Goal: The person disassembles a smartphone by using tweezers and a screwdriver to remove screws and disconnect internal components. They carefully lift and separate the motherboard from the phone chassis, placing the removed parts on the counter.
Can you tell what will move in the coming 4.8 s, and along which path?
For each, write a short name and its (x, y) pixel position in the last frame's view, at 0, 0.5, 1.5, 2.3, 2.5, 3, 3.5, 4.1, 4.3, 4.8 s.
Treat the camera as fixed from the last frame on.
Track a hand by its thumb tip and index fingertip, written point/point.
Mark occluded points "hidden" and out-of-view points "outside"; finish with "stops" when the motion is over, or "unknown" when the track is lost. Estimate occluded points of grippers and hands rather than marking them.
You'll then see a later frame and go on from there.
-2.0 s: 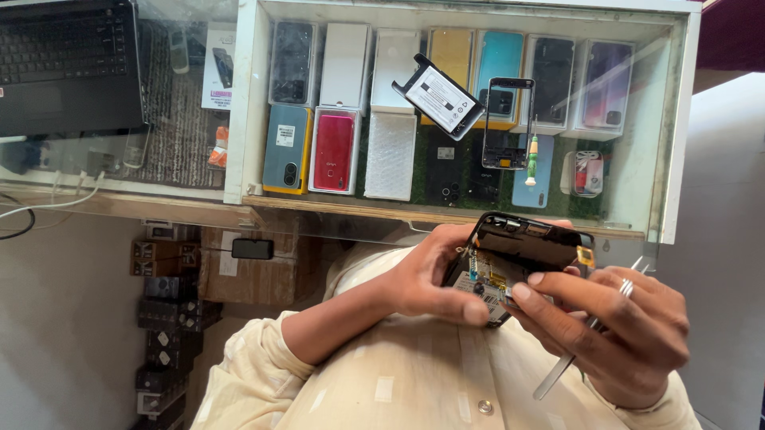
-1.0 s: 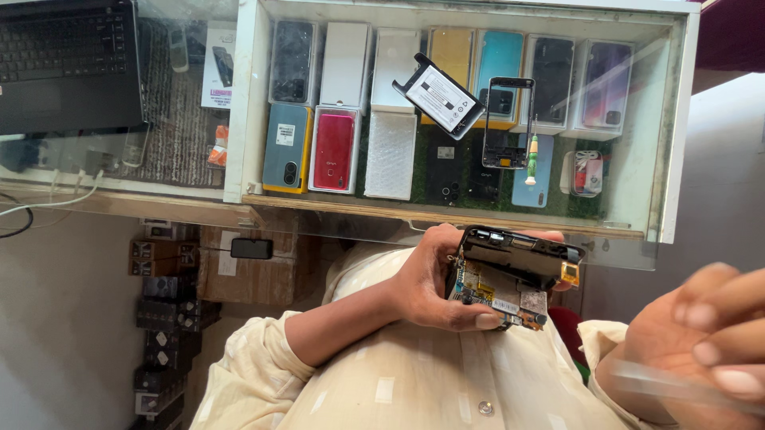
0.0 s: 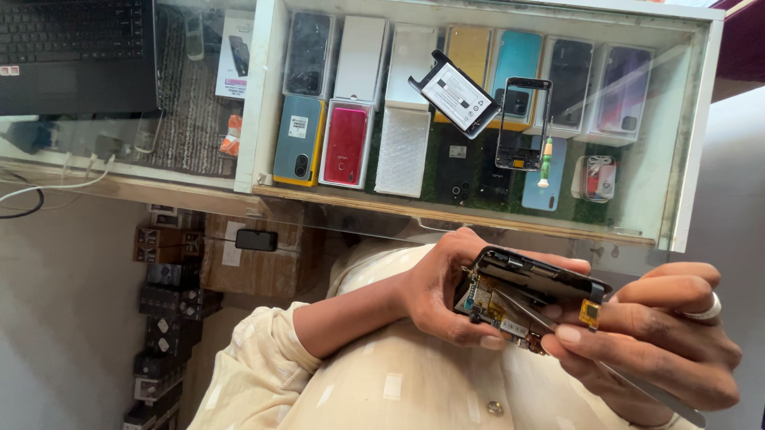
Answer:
black smartphone chassis: (534, 284) (535, 285) (532, 275) (536, 266) (538, 265) (535, 266) stops
phone motherboard: (502, 318) (503, 318) (503, 309) (500, 299) (502, 298) (512, 301) (510, 305) (512, 306) (509, 302) (503, 305)
metal tweezers: (586, 352) (580, 346) (573, 342) (568, 327) (573, 331) (707, 344) (733, 239) (722, 315) (667, 335) (557, 332)
small yellow tape piece: hidden hidden hidden hidden hidden hidden (724, 206) (569, 158) (524, 144) (524, 144)
left hand: (493, 336)/(541, 304) (496, 339)/(550, 290) (497, 327)/(532, 306) (505, 324)/(545, 288) (506, 323)/(545, 287) (501, 324)/(544, 288) (492, 324)/(538, 295) stops
right hand: (534, 343)/(561, 329) (536, 342)/(559, 326) (537, 354)/(554, 324) (539, 349)/(544, 315) (538, 340)/(542, 314) (756, 401)/(702, 332) outside/(722, 248) (758, 305)/(721, 286) (706, 351)/(692, 335) (552, 329)/(581, 324)

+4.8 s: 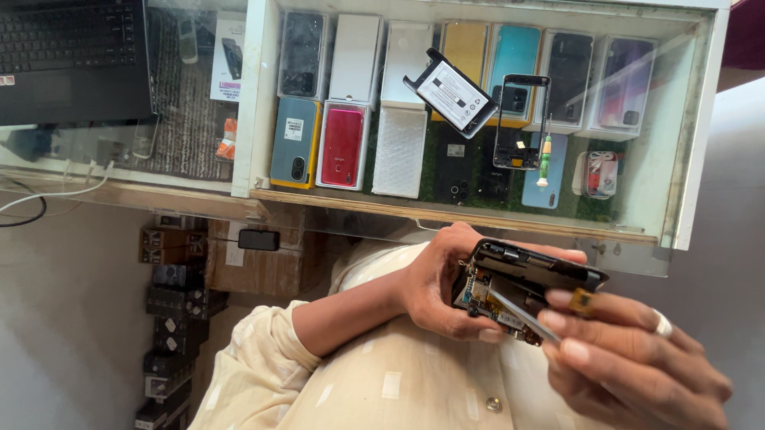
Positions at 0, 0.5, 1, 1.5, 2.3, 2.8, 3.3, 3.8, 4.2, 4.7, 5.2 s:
black smartphone chassis: (530, 275) (532, 282) (532, 282) (530, 281) (536, 282) (530, 272) (498, 245) (499, 249) (506, 245) stops
phone motherboard: (500, 311) (501, 318) (502, 319) (500, 317) (504, 317) (502, 304) (486, 239) (509, 239) (524, 224) (526, 215) (530, 204)
metal tweezers: (556, 338) (579, 343) (580, 346) (577, 343) (570, 325) (626, 367) (617, 327) (608, 292) (602, 266) (622, 259) (633, 233)
left hand: (493, 328)/(537, 298) (484, 332)/(538, 300) (488, 332)/(540, 300) (488, 334)/(543, 295) (489, 333)/(548, 295) (495, 326)/(548, 275) (503, 258)/(526, 217) (454, 203)/(511, 200) (495, 257)/(523, 208) (504, 245)/(529, 194) (505, 245)/(530, 199)
right hand: (551, 334)/(580, 330) (553, 320)/(582, 323) (548, 316)/(563, 326) (541, 316)/(556, 325) (558, 328)/(574, 331) (682, 410)/(658, 373) (503, 266)/(524, 249) (519, 249)/(528, 250) (544, 235)/(559, 227) (542, 225)/(564, 214) (546, 199)/(564, 195)

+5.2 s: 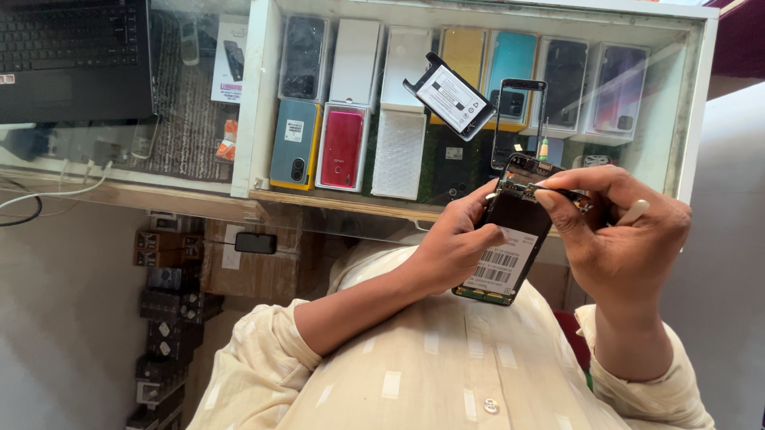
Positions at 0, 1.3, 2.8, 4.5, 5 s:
black smartphone chassis: (509, 232) (511, 233) (402, 164) (392, 160) (392, 160)
phone motherboard: (528, 191) (536, 190) (466, 230) (492, 175) (496, 170)
metal tweezers: (628, 216) (651, 222) hidden hidden hidden
left hand: (505, 235)/(528, 191) (500, 234)/(523, 187) (404, 161)/(385, 130) unknown
right hand: (544, 187)/(561, 183) (564, 183)/(582, 177) (558, 179)/(574, 169) (498, 178)/(506, 173) (507, 172)/(514, 168)

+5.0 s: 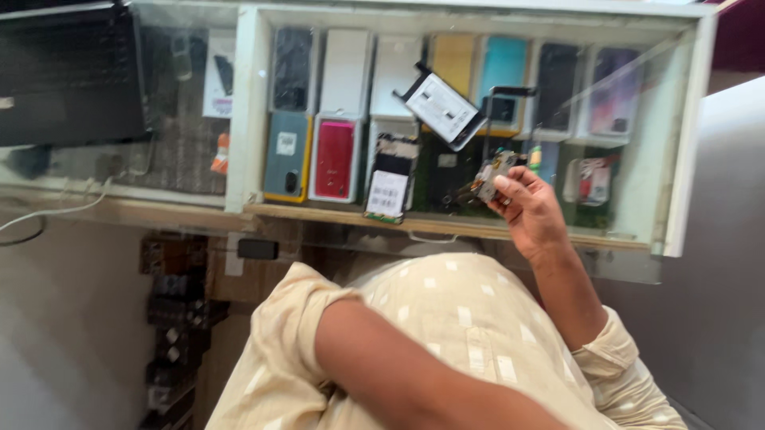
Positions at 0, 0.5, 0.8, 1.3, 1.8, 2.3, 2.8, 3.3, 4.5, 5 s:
phone motherboard: (493, 177) (497, 180) (503, 186) (502, 184) (512, 197) (524, 203) (524, 191) (519, 196) (523, 205) (518, 196)
right hand: (505, 179)/(511, 175) (513, 184)/(520, 180) (515, 192)/(522, 192) (512, 198)/(514, 185) (514, 210)/(530, 161) (528, 223)/(553, 178) (535, 207)/(550, 157) (533, 213)/(545, 174) (591, 209)/(557, 213) (569, 200)/(548, 204)

